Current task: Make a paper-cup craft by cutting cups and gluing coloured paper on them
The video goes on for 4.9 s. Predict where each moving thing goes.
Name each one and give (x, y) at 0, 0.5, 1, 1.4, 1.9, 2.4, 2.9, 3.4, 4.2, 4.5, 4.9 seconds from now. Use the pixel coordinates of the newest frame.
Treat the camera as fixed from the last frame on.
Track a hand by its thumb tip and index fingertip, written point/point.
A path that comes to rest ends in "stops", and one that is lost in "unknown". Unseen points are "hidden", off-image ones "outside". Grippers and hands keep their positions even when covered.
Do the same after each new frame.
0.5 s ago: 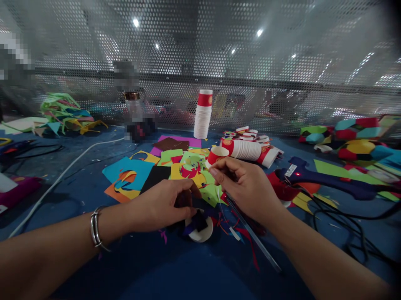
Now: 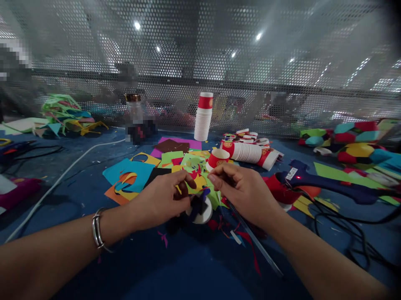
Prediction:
white cup base with blue and black strips: (200, 208) (199, 192) (198, 193) (200, 195) (195, 174) (195, 174) (193, 175) (199, 184) (193, 206) stops
left hand: (191, 199)/(195, 190) (189, 184)/(188, 179) (188, 185)/(187, 176) (194, 192)/(192, 186) (189, 175)/(184, 170) (191, 175)/(185, 171) (192, 179)/(187, 169) (194, 184)/(186, 170) (179, 166)/(176, 162) (188, 173)/(183, 174) (199, 185)/(193, 186)
right hand: (210, 176)/(211, 183) (203, 175)/(204, 177) (198, 181)/(200, 175) (203, 177)/(203, 176) (199, 183)/(205, 196) (199, 185)/(207, 198) (200, 181)/(205, 180) (197, 195)/(201, 180) (196, 196)/(200, 188) (198, 188)/(198, 189) (198, 191)/(195, 194)

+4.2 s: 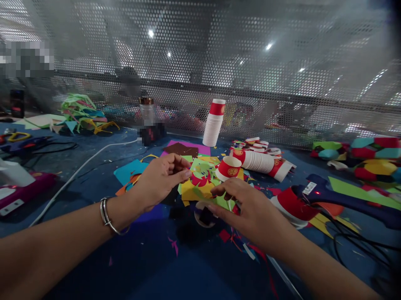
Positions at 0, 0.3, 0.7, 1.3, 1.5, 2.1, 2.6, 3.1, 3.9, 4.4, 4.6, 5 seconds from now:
thin white tape backing strip: hidden hidden (214, 211) (215, 208) (215, 209) (231, 207) (230, 204) stops
left hand: (194, 173)/(191, 168) (204, 181)/(198, 181) (216, 194)/(208, 194) (221, 193)/(211, 186) (222, 196)/(210, 190) (202, 186)/(201, 185) (177, 212)/(179, 204) (177, 212)/(177, 212) (228, 178)/(219, 191) (229, 177)/(219, 189) (233, 182)/(221, 190) (229, 179)/(223, 189)
right hand: (210, 205)/(213, 197) (213, 196)/(213, 198) (214, 200)/(211, 203) (219, 199)/(215, 205) (220, 201)/(218, 209) (232, 181)/(238, 202) (227, 182)/(229, 190) (228, 182)/(229, 189) (227, 184)/(224, 188) (228, 185)/(225, 190) (229, 186)/(228, 193) (230, 183)/(227, 186)

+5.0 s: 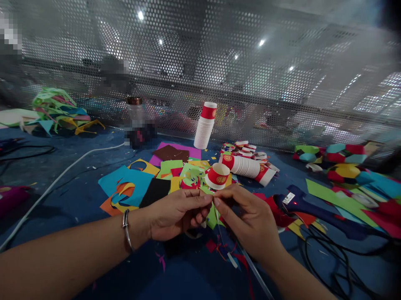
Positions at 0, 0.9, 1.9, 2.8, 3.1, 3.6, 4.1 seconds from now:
small light green paper square: (171, 166) (171, 166) (171, 166) (159, 162) (159, 164) (156, 166) (156, 167)
left hand: (215, 197)/(210, 205) (179, 179)/(173, 188) (166, 169)/(164, 163) (157, 148)/(153, 150) (156, 151)/(154, 152) (161, 165)/(158, 158) (161, 167)/(156, 156)
right hand: (217, 201)/(213, 203) (226, 190)/(231, 204) (221, 191)/(224, 202) (222, 193)/(229, 206) (222, 191)/(228, 205) stops

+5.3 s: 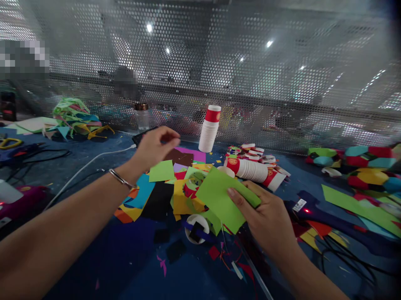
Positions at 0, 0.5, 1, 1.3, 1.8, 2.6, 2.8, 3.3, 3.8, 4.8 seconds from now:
white cup base with blue and black strips: (197, 229) (197, 229) (197, 229) (197, 229) (197, 229) (197, 229) (197, 229) (195, 217) (199, 205) (203, 206)
large lime green paper sheet: (224, 198) (219, 202) (219, 201) (219, 201) (219, 200) (220, 200) (221, 202) (213, 203) (214, 205) (216, 211)
white charging cable: (83, 167) (127, 148) (126, 143) (122, 142) (123, 144) (70, 168) stops
left hand: (178, 142)/(176, 139) (134, 143)/(130, 140) (132, 141)/(129, 138) (131, 138)/(129, 136) (133, 139)/(131, 137) (186, 196)/(186, 189) (199, 242)/(195, 202) (204, 242)/(201, 213) (205, 225)/(203, 178) (203, 218)/(206, 205)
right hand: (228, 190)/(231, 197) (223, 196)/(224, 201) (221, 194)/(226, 203) (221, 194)/(224, 200) (223, 195)/(225, 201) (222, 195)/(224, 197) (222, 196)/(227, 203) (219, 201)/(219, 208) (218, 210)/(208, 200) (214, 215)/(206, 202)

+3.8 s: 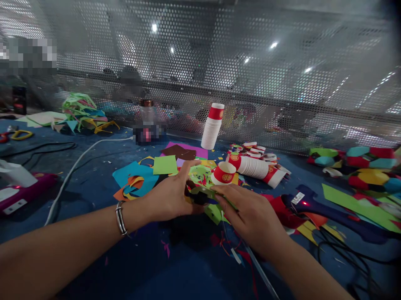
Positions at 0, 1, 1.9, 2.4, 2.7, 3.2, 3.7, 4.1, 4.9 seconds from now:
white cup base with blue and black strips: (202, 194) (206, 195) (208, 192) (211, 188) (211, 188) (210, 190) (208, 191) (209, 191) (204, 196)
large lime green paper sheet: (216, 194) (218, 199) (215, 206) (215, 204) (215, 204) (215, 205) (213, 207) (214, 207) (211, 214)
left hand: (208, 211)/(206, 170) (206, 205)/(209, 195) (209, 192)/(209, 189) (216, 198)/(215, 190) (216, 194)/(216, 187) (214, 196)/(217, 189) (216, 189)/(219, 183) (212, 183)/(219, 185) (219, 199)/(216, 193)
right hand: (220, 198)/(210, 190) (216, 203)/(209, 192) (213, 195)/(211, 192) (216, 191)/(211, 182) (218, 190)/(212, 180) (218, 190)/(213, 181) (216, 190)/(211, 184) (217, 192)/(211, 184) (215, 197)/(211, 197)

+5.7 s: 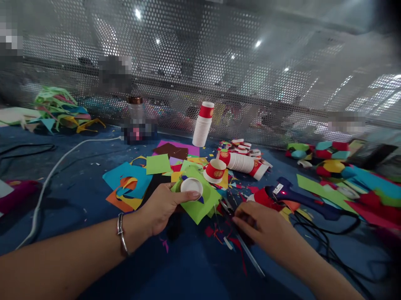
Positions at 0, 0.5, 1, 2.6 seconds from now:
dark-handled scissors: (232, 213) (237, 207) (232, 182) (238, 205)
left hand: (203, 194)/(199, 187) (206, 194)/(204, 187) (208, 196)/(206, 187) (205, 202)/(201, 187)
right hand: (236, 217)/(239, 223) (243, 217)/(244, 220) (231, 182)/(238, 194) (236, 211)/(238, 212)

